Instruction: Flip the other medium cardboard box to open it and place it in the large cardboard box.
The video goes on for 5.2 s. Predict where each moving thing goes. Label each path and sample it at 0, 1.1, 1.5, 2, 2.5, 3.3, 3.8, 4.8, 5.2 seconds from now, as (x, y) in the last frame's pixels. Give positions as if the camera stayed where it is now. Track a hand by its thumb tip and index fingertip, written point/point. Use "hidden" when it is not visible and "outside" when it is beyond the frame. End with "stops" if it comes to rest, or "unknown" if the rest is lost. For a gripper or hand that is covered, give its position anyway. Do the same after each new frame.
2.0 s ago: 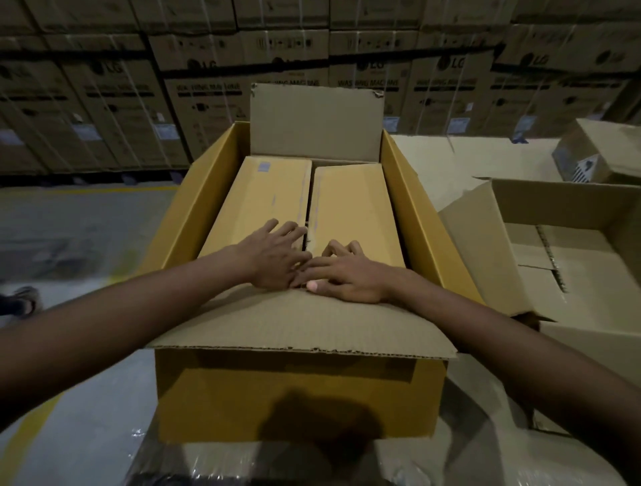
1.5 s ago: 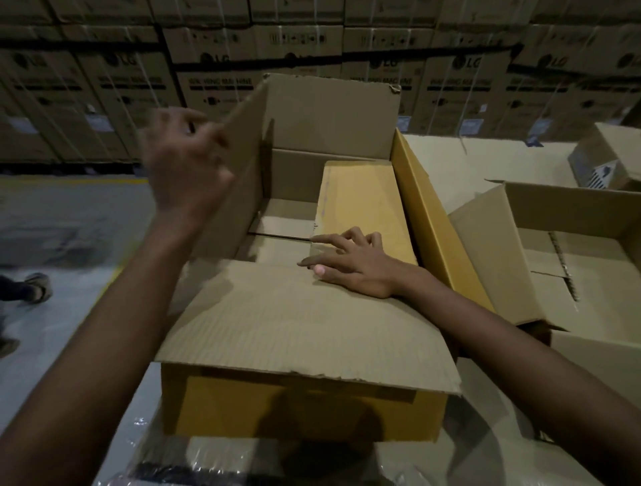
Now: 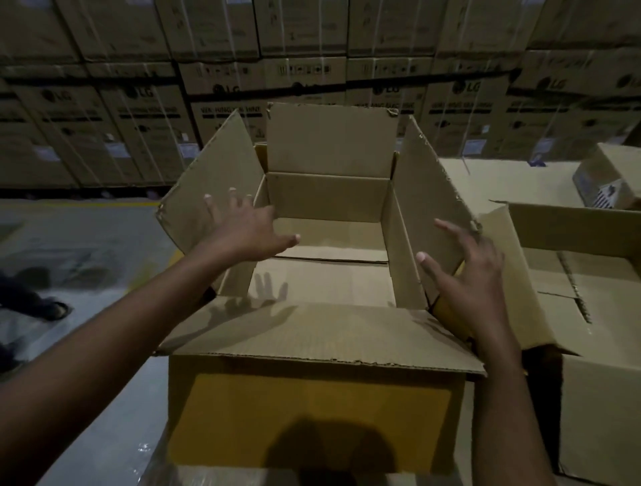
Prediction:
medium yellow cardboard box with frayed flaps: (320, 246) (339, 242) (349, 244) (350, 246) (352, 246) (346, 241) (335, 236) (320, 249) (323, 247)
left hand: (300, 232)/(273, 212) (459, 264)/(412, 252) (373, 261)/(346, 261) (470, 263)/(441, 250) (468, 272)/(463, 270) (462, 256)/(447, 229) (317, 245)/(308, 215) (177, 194)/(177, 188) (221, 213)/(194, 163)
right hand: (420, 254)/(439, 219) (482, 301)/(489, 265) (495, 290)/(497, 258) (497, 270)/(500, 246) (511, 283)/(513, 264) (496, 271)/(490, 239) (329, 242)/(326, 239) (216, 285)/(202, 222) (236, 284)/(229, 231)

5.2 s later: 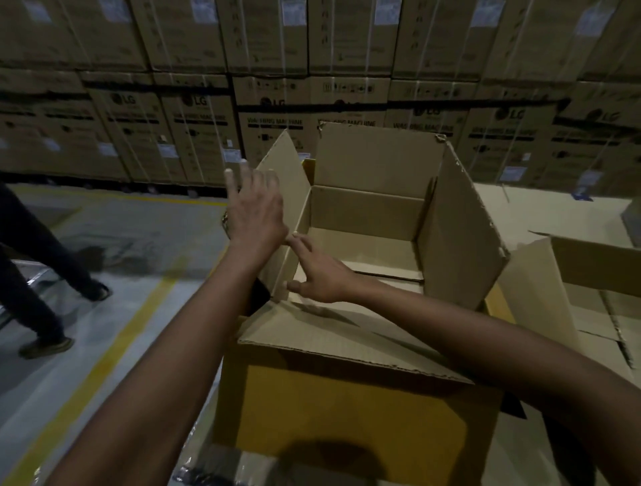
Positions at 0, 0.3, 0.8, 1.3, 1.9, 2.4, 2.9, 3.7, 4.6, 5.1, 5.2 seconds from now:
medium cardboard box with white label: (586, 321) (586, 321) (586, 321) (586, 321) (586, 321) (586, 321) outside outside outside (431, 63) (412, 100)
left hand: (279, 221)/(262, 175) (323, 228)/(305, 201) (413, 238)/(389, 214) (491, 265)/(460, 241) (506, 256)/(479, 233) outside/(631, 253) outside outside (558, 65)/outside (317, 99)/(307, 50) (319, 123)/(305, 75)
right hand: (286, 287)/(284, 238) (319, 266)/(322, 228) (423, 241)/(427, 218) (509, 244)/(514, 217) (504, 242)/(514, 218) outside outside outside outside (506, 153)/(570, 122) (487, 170)/(549, 143)

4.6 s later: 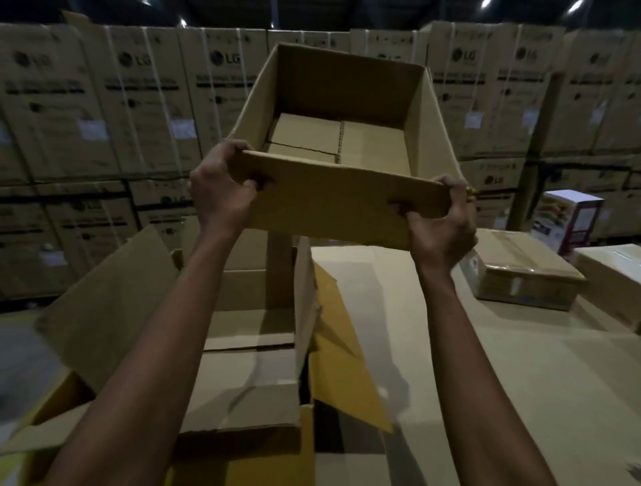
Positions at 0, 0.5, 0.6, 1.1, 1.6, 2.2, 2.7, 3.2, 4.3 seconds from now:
medium cardboard box with white label: (340, 150) (212, 182) (213, 203) (226, 268) (226, 296) (220, 304) (223, 311) (225, 311) (222, 319)
left hand: (258, 178)/(246, 146) (92, 213)/(75, 182) (103, 230)/(83, 197) (133, 304)/(109, 280) (129, 385)/(112, 372) (114, 348)/(99, 334) (122, 339)/(113, 323) (134, 320)/(114, 304) (92, 322)/(103, 309)
right hand: (403, 206)/(439, 180) (256, 233)/(287, 209) (249, 245)/(286, 222) (248, 300)/(282, 276) (249, 375)/(283, 356) (261, 339)/(285, 323) (265, 336)/(282, 315) (264, 345)/(288, 305) (289, 310)/(281, 296)

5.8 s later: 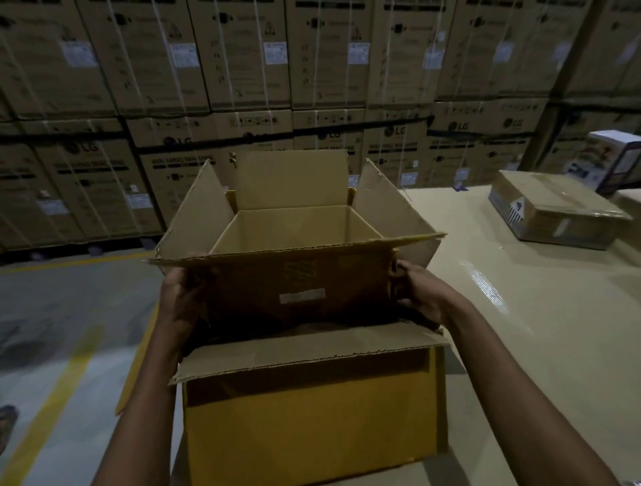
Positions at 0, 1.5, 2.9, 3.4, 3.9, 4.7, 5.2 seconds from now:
medium yellow cardboard box with frayed flaps: (306, 341) (306, 341) (306, 341) (306, 341) (286, 341) (296, 348) (326, 350)
medium cardboard box with white label: (295, 256) (279, 219) (296, 228) (293, 236) (319, 245) (327, 251) (341, 247)
left hand: (216, 260)/(216, 262) (174, 242)/(201, 279) (226, 248)/(198, 265) (243, 258)/(185, 258) (174, 244)/(207, 253) (176, 216)/(210, 228) (216, 230)/(240, 226)
right hand: (391, 272)/(377, 264) (402, 192)/(402, 192) (358, 175)/(414, 155) (316, 192)/(388, 141) (298, 213)/(304, 187) (326, 214)/(347, 193) (340, 195)/(367, 171)

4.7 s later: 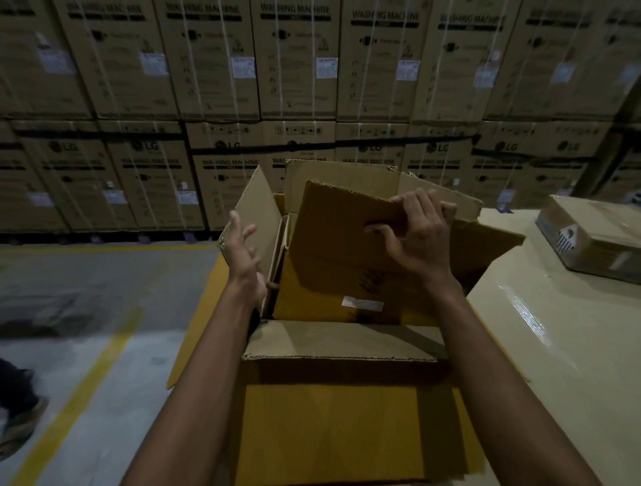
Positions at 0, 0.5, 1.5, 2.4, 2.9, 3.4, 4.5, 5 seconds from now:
medium yellow cardboard box with frayed flaps: (346, 336) (368, 340) (381, 333) (368, 311) (371, 303) (373, 309) (366, 321) (365, 322)
medium cardboard box with white label: (371, 256) (382, 253) (413, 227) (411, 190) (426, 174) (411, 191) (365, 247) (363, 240)
left hand: (239, 210)/(263, 224) (271, 226)/(291, 225) (307, 243)/(305, 238) (308, 187)/(310, 179) (327, 153)/(326, 150) (315, 130)/(325, 119) (291, 189)/(308, 204) (303, 218)/(286, 223)
right hand: (373, 220)/(395, 203) (389, 204)/(416, 183) (455, 163)/(483, 146) (434, 118)/(480, 105) (476, 104)/(522, 89) (495, 135)/(538, 124) (388, 241)/(414, 204) (416, 241)/(458, 202)

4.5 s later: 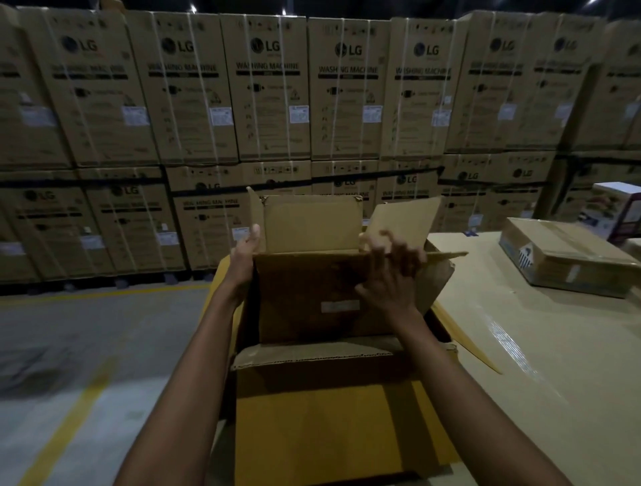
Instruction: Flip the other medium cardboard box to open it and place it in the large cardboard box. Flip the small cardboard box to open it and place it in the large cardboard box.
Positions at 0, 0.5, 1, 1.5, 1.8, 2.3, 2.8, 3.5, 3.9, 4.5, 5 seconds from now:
medium cardboard box with white label: (335, 276) (336, 269) (333, 274) (323, 289) (323, 289) (323, 289) (323, 289) hidden hidden hidden hidden
left hand: (258, 227)/(275, 239) (272, 252)/(258, 258) (282, 272)/(254, 257) (280, 300)/(274, 295) (340, 313)/(326, 315) (532, 319)/(510, 300) (613, 342)/(618, 349) (595, 305)/(598, 310) (584, 278)/(583, 284) (571, 252)/(549, 251) (558, 258)/(530, 255)
right hand: (347, 269)/(368, 234) (377, 267)/(412, 229) (377, 283)/(401, 264) (392, 297)/(391, 295) (401, 307)/(398, 302) (529, 314)/(526, 313) outside outside outside (614, 264)/(624, 261) (612, 274)/(620, 265)

